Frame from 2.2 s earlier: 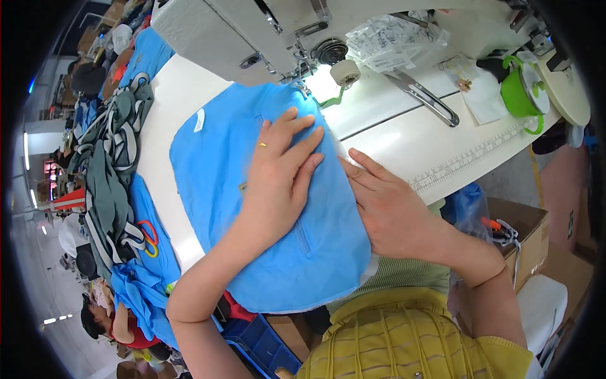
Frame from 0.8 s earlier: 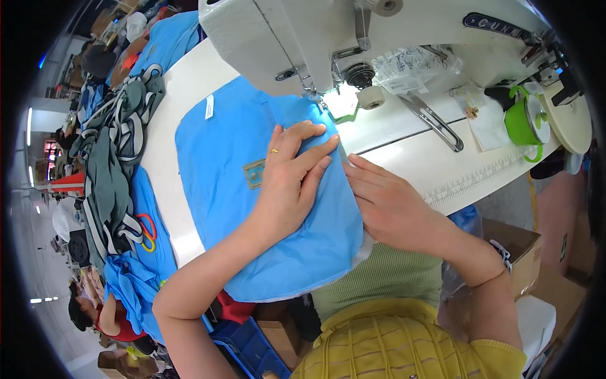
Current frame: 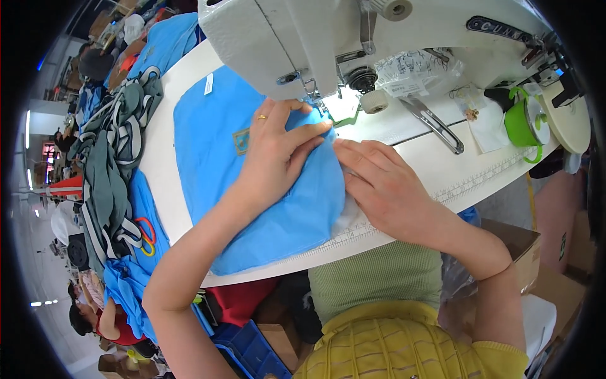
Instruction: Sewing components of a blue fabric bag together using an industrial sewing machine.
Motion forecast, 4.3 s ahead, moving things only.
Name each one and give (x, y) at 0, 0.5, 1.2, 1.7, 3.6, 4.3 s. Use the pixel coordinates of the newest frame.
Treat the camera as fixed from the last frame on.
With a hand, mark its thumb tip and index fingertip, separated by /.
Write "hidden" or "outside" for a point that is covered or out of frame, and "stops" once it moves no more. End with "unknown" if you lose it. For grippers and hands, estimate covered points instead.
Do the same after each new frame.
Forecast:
blue fabric bag panel with zipper: (254, 171) (253, 167) (250, 155) (250, 156) stops
left hand: (310, 142)/(325, 124) (322, 168)/(330, 149) (319, 161)/(319, 142) (325, 183)/(326, 152) (329, 177)/(338, 145) (305, 157)/(304, 155)
right hand: (358, 192)/(336, 170) (358, 198)/(340, 176) (362, 190)/(342, 170) (356, 189)/(336, 169) (369, 185)/(355, 180) (356, 166)/(333, 146)

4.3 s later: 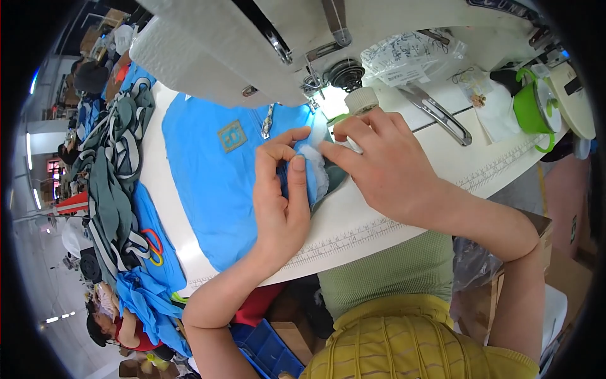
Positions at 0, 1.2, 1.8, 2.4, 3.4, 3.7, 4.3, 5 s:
blue fabric bag panel with zipper: (241, 169) (245, 167) (240, 160) (238, 151) (233, 144) (233, 139) (229, 149) (229, 146)
left hand: (299, 159)/(297, 157) (328, 171)/(325, 159) (324, 163)/(326, 141) (306, 149)/(313, 136) (310, 145)/(317, 123) (304, 151)/(317, 129) (316, 153)/(327, 131) (314, 148)/(316, 133)
right hand: (355, 164)/(328, 145) (358, 178)/(345, 159) (357, 175)/(347, 157) (353, 165)/(336, 146) (356, 153)/(338, 138) (355, 163)/(334, 149) (360, 161)/(340, 148) (357, 160)/(337, 143)

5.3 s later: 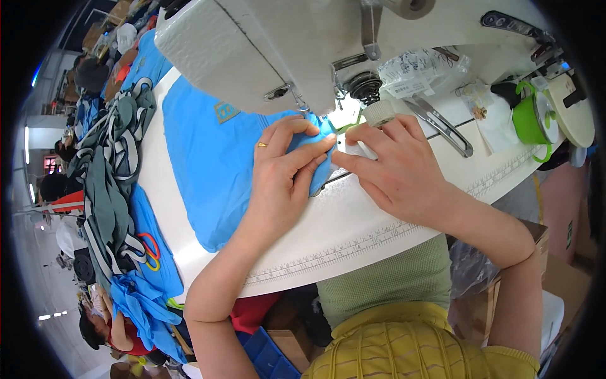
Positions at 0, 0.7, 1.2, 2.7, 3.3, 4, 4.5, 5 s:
left hand: (321, 158)/(331, 140) (310, 144)/(315, 134) (310, 146)/(314, 136) (312, 145)/(307, 143) (313, 143)/(309, 143) (318, 152)/(323, 140) (319, 157)/(332, 138) (312, 151)/(324, 129)
right hand: (364, 171)/(343, 159) (365, 165)/(338, 148) (355, 167)/(332, 154) (356, 152)/(343, 144) (353, 154)/(331, 140) (356, 159)/(345, 147) (367, 155)/(352, 147) (363, 161)/(359, 153)

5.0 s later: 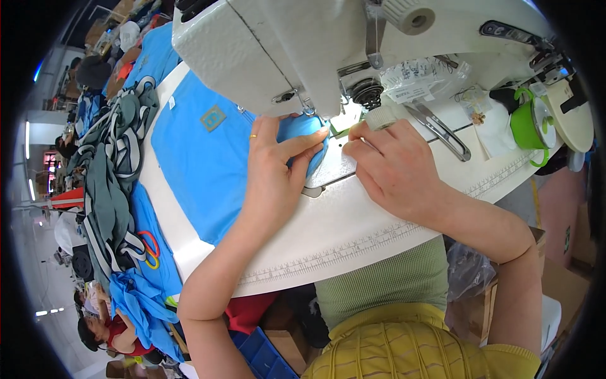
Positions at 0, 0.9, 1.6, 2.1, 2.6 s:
blue fabric bag panel with zipper: (225, 152) (238, 181) (256, 200) (261, 199) (248, 208)
left hand: (314, 152)/(326, 131) (312, 157)/(325, 135) (321, 154)/(325, 131) (318, 144)/(317, 130) (294, 160)/(294, 143)
right hand: (364, 163)/(360, 155) (345, 192)/(327, 180) (359, 178)/(341, 162) (359, 167)/(341, 148) (353, 190)/(322, 182)

